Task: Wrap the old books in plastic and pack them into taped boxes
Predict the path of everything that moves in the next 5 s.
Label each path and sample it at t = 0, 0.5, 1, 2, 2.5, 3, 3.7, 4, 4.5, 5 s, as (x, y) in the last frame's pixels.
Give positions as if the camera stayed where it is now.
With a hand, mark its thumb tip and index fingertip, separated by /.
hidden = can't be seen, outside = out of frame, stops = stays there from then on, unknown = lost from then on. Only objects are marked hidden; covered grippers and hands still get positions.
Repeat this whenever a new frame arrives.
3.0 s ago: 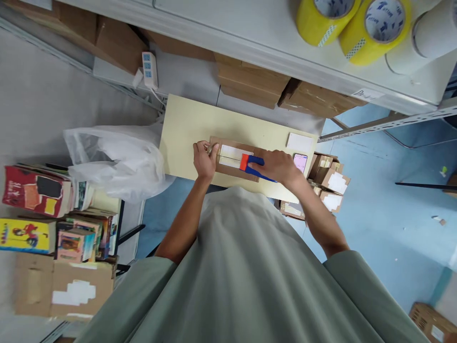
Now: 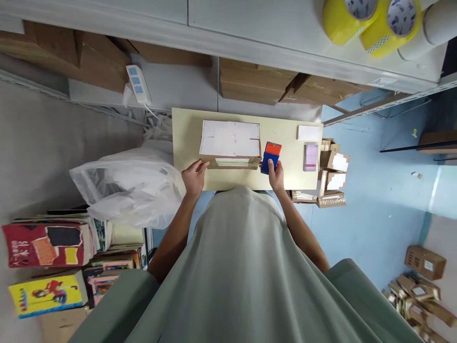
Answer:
small cardboard box with white labels: (230, 144) (232, 151) (235, 158) (229, 154) (233, 155) (239, 159) (241, 160) (241, 160) (244, 157) (237, 156)
orange and blue tape dispenser: (271, 157) (272, 183) (278, 178) (271, 170) (271, 173) (264, 182) (282, 139) (275, 150) (259, 176) (259, 171)
left hand: (207, 162)/(207, 164) (211, 173)/(211, 175) (224, 174)/(211, 164) (267, 145)/(260, 132) (267, 148)/(264, 139) (268, 160)/(269, 151) (266, 162)/(269, 154) (268, 169)/(269, 166) (262, 154)/(258, 145) (261, 154)/(262, 147)
right hand: (270, 158)/(267, 164) (268, 189)/(274, 185) (275, 186)/(278, 178) (268, 179)/(271, 168) (267, 181)/(270, 172) (266, 188)/(263, 183) (283, 143)/(282, 138) (274, 158)/(273, 149) (264, 179)/(257, 177) (264, 175)/(259, 174)

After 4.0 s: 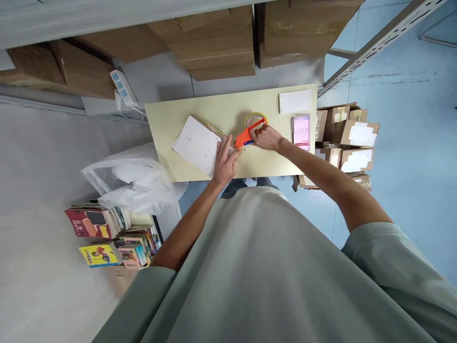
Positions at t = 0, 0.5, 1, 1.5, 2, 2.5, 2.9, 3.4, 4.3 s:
small cardboard box with white labels: (204, 149) (202, 146) (199, 145) (199, 144) (194, 140) (196, 142) (197, 142) (194, 142) (146, 163)
orange and blue tape dispenser: (251, 131) (236, 164) (236, 158) (252, 132) (239, 154) (258, 142) (251, 127) (240, 122) outside
left hand: (237, 156)/(241, 152) (221, 140)/(220, 129) (226, 140)/(229, 131) (226, 141)/(231, 134) (225, 145)/(228, 134) (226, 157)/(231, 148) (226, 157)/(230, 146) (224, 156)/(232, 144) outside
right hand: (248, 142)/(250, 131) (240, 167)/(237, 165) (241, 163)/(240, 161) (248, 140)/(254, 134) (240, 160)/(237, 158) (260, 148)/(256, 143) (247, 138)/(252, 131) (237, 131)/(238, 133) outside

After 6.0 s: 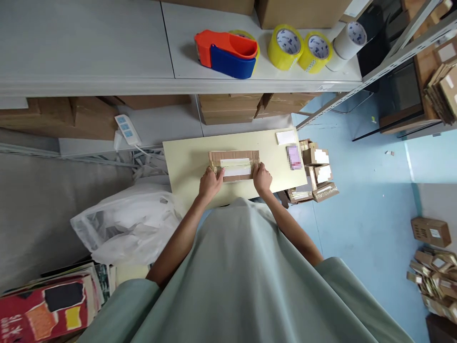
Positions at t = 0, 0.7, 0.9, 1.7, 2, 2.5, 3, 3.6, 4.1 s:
small cardboard box with white labels: (234, 165) (242, 169) (253, 163) (252, 159) (256, 155) stops
left hand: (224, 167)/(217, 171) (226, 174)/(226, 175) (232, 172)/(233, 170) (239, 180)/(230, 176) (243, 164)/(225, 148) (274, 146)/(274, 142) (274, 145)/(274, 140) (277, 136)/(276, 139) (279, 126)/(275, 132)

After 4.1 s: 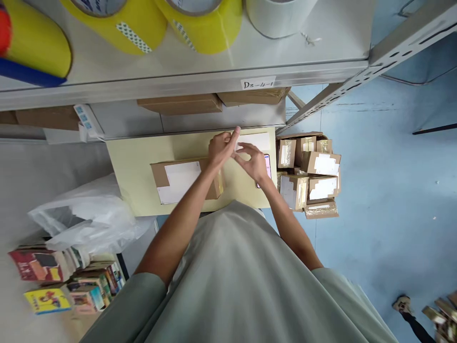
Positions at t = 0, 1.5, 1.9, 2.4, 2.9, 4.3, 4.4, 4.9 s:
white adhesive label: (241, 148) (208, 170) (184, 212) (59, 278) (2, 297) (32, 315) (32, 316) (60, 285)
left hand: (235, 134)/(233, 140) (173, 171)/(179, 185) (152, 217)/(161, 220) (21, 308)/(45, 279) outside (40, 316)/(0, 309) (40, 316)/outside (65, 286)/(65, 276)
right hand: (238, 147)/(238, 152) (222, 142)/(227, 158) (196, 203)/(212, 201) (83, 271)/(93, 271) (28, 279)/(42, 280) (43, 312)/(53, 307) (43, 312)/(52, 309) (45, 292)/(75, 276)

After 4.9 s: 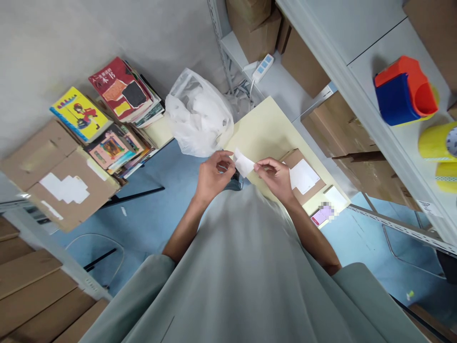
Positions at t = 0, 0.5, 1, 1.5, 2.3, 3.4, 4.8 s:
white adhesive label: (245, 165) (250, 159) (287, 127) (254, 122) (262, 134) (275, 164) (277, 162)
white label backing paper: (234, 158) (238, 162) (204, 114) (218, 53) hidden hidden hidden
left hand: (238, 165)/(237, 158) (238, 154)/(233, 160) (207, 100)/(204, 105) (230, 58)/(214, 35) (255, 132)/(247, 136) (265, 158)/(258, 160) (267, 160)/(267, 156)
right hand: (253, 165)/(254, 169) (265, 157)/(265, 161) (287, 130)/(287, 136) (265, 120)/(266, 129) (259, 152)/(258, 151) (295, 165)/(287, 171) (283, 173)/(282, 171)

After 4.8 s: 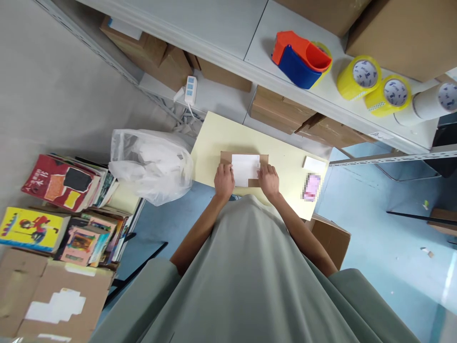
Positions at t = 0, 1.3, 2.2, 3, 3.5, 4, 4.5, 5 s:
small cardboard box with white labels: (244, 171) (244, 171) (251, 168) (256, 182) (283, 206) (314, 266) (326, 273) (312, 242)
white adhesive label: (246, 165) (247, 166) (252, 158) (259, 170) (292, 192) hidden hidden hidden
left hand: (235, 169)/(235, 165) (244, 184)/(242, 169) (232, 182)/(229, 179) (235, 180)/(235, 183) (266, 203)/(261, 199) (308, 254)/(310, 250) (326, 262)/(325, 259) (313, 234)/(314, 229)
right hand: (256, 171)/(256, 169) (247, 189)/(253, 170) (269, 182)/(269, 178) (281, 185)/(277, 186) (309, 219)/(301, 214) (324, 286)/(316, 281) (330, 293)/(319, 289) (312, 253)/(308, 253)

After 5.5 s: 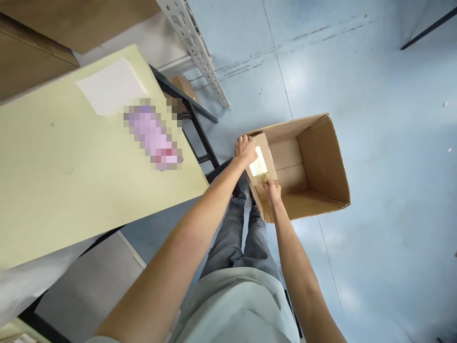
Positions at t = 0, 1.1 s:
small cardboard box with white labels: (258, 162) (232, 129)
left hand: (253, 151)/(253, 139) (233, 122)/(230, 106)
right hand: (266, 176)/(262, 179) (241, 145)/(240, 151)

